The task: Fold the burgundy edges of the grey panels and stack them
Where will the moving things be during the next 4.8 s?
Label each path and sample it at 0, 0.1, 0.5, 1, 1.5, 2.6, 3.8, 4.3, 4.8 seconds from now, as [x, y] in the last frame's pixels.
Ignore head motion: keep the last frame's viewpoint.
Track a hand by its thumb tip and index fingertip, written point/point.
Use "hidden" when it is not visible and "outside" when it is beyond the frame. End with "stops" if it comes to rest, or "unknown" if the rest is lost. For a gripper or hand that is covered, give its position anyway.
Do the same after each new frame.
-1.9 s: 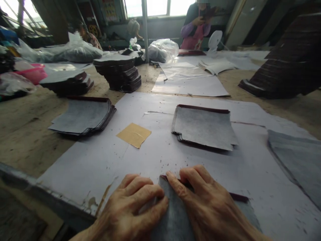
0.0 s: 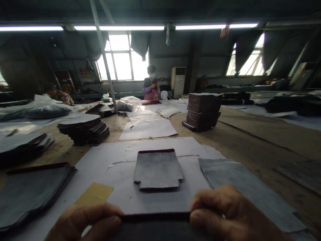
grey panel with burgundy edge: [156, 231] [164, 213] [158, 172] [158, 170] stops
grey panel with burgundy edge: [246, 187] [246, 187] [246, 187] [246, 187] [246, 187] [230, 186] outside outside outside
right hand: [193, 216]/[199, 233] [191, 178]/[195, 190] [168, 149]/[172, 153] [169, 151]/[169, 147] [209, 164]/[206, 168] [249, 216]/[244, 214] outside outside outside

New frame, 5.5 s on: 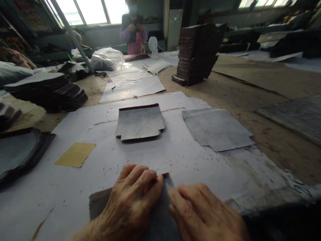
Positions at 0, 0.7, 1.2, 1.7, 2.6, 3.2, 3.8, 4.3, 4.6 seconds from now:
grey panel with burgundy edge: [148, 214] [154, 213] [148, 214] [144, 215] [124, 222] [123, 223] [121, 220] stops
left hand: [154, 186]/[167, 180] [132, 188]/[150, 178] [132, 190]/[147, 180] [133, 193]/[146, 184] [115, 197]/[129, 191] [91, 204]/[109, 193] [79, 204]/[99, 193] [80, 202]/[96, 191] [68, 223]/[91, 202]
right hand: [178, 204]/[166, 192] [184, 194]/[167, 178] [176, 199]/[158, 187] [161, 191]/[149, 181] [141, 197]/[131, 185] [136, 196]/[125, 186] [118, 201]/[111, 195] [116, 201]/[106, 189] [117, 204]/[106, 189]

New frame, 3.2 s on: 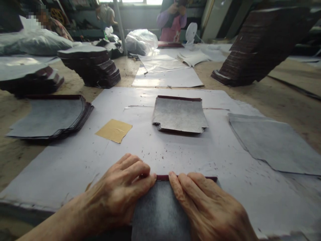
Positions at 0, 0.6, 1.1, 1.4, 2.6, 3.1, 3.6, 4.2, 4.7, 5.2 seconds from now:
grey panel with burgundy edge: [168, 213] [166, 209] [165, 208] [164, 207] [162, 207] [185, 183] [226, 142] [182, 119] [175, 119] [184, 117]
left hand: [140, 184]/[159, 180] [129, 180]/[150, 176] [129, 179]/[145, 174] [124, 197]/[142, 183] [134, 201]/[148, 184] unknown
right hand: [191, 193]/[171, 178] [173, 193]/[157, 181] [165, 190]/[151, 174] [166, 193]/[150, 173] [180, 177]/[177, 186] unknown

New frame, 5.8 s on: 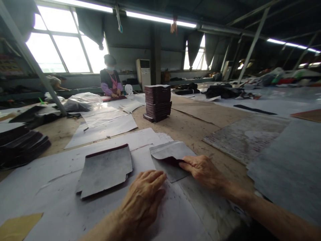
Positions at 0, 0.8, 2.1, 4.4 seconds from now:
grey panel with burgundy back: [173, 155] [190, 149] [185, 161] outside
left hand: [163, 188]/[168, 179] [160, 170]/[164, 160] [178, 179]/[187, 157] unknown
right hand: [180, 162]/[182, 171] [180, 136]/[181, 135] [204, 162]/[195, 160] outside

